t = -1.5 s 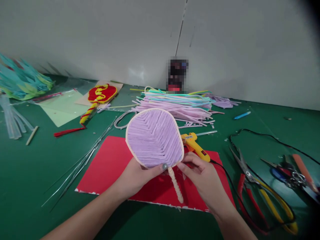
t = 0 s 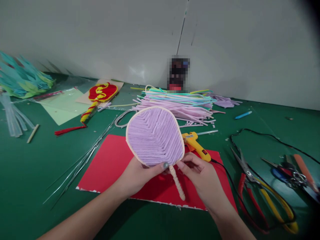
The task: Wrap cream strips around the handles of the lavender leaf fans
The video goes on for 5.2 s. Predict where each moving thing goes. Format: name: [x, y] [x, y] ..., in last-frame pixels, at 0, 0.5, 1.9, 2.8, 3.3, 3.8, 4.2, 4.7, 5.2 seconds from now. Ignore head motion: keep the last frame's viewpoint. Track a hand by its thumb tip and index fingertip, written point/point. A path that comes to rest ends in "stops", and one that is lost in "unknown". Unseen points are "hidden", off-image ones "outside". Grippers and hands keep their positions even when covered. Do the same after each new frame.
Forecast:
lavender leaf fan with cream handle: [155, 140] [156, 140] [155, 139] [155, 140] [156, 144] [162, 150] stops
left hand: [167, 164]/[168, 156] [167, 164]/[168, 156] [167, 163]/[167, 152] [168, 162]/[168, 157] [164, 162]/[166, 160] [168, 173]/[173, 166] [170, 175]/[174, 172] stops
right hand: [178, 162]/[176, 164] [178, 163]/[176, 165] [179, 163]/[177, 165] [179, 161]/[178, 164] [187, 163]/[186, 154] [182, 173]/[183, 166] stops

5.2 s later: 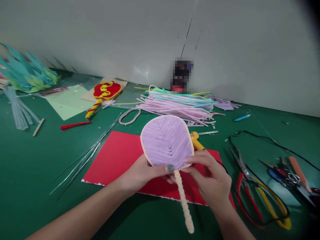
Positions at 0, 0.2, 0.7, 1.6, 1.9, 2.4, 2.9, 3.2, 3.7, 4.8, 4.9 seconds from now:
left hand: [173, 170]/[177, 166] [174, 169]/[177, 166] [174, 168]/[178, 167] [173, 168]/[176, 166] [172, 168]/[176, 166] [171, 167]/[174, 166] [172, 166]/[172, 166] [170, 166]/[171, 162] [171, 166]/[172, 164] [171, 165]/[173, 159] [171, 164]/[173, 160]

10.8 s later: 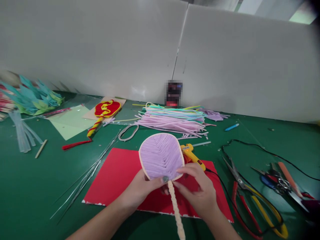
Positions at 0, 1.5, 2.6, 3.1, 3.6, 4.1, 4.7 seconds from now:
lavender leaf fan with cream handle: [162, 161] [160, 160] [156, 156] [154, 156] [154, 155] [150, 151] [150, 150]
left hand: [168, 179]/[172, 170] [168, 177]/[170, 175] [160, 180]/[164, 170] [159, 180]/[164, 168] [159, 181]/[162, 172] [157, 174]/[159, 168] [157, 173]/[158, 170]
right hand: [177, 180]/[178, 172] [176, 179]/[177, 171] [168, 184]/[170, 174] [168, 185]/[170, 174] [174, 182]/[182, 160] [176, 180]/[173, 176] [180, 182]/[174, 170]

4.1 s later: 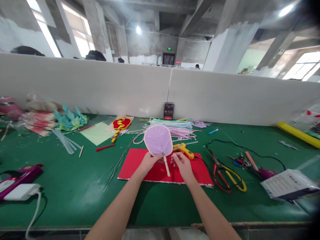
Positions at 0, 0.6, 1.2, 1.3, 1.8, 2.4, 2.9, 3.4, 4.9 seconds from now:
lavender leaf fan with cream handle: [158, 143] [158, 143] [157, 142] [158, 142] [159, 144] [162, 146] stops

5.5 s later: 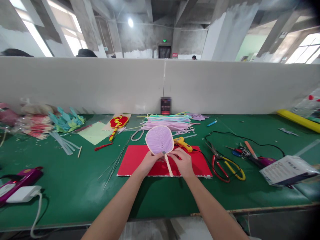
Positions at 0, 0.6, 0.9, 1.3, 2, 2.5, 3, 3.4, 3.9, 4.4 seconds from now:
lavender leaf fan with cream handle: [160, 142] [160, 143] [161, 143] [160, 142] [160, 141] [160, 142] [158, 140] [152, 141] [153, 144] [153, 144]
left hand: [164, 153]/[165, 153] [164, 153]/[165, 153] [164, 154]/[165, 153] [164, 153]/[165, 151] [164, 153]/[165, 152] [164, 153]/[165, 153] [162, 151]/[162, 149] [157, 149]/[157, 150] [145, 144]/[141, 140] [165, 153]/[168, 149]
right hand: [170, 154]/[168, 155] [170, 155]/[168, 155] [170, 155]/[168, 156] [170, 154]/[168, 155] [171, 153]/[169, 153] [171, 153]/[169, 154] [172, 151]/[171, 152] [187, 143]/[181, 146] [186, 142]/[176, 144] [174, 146]/[164, 151]

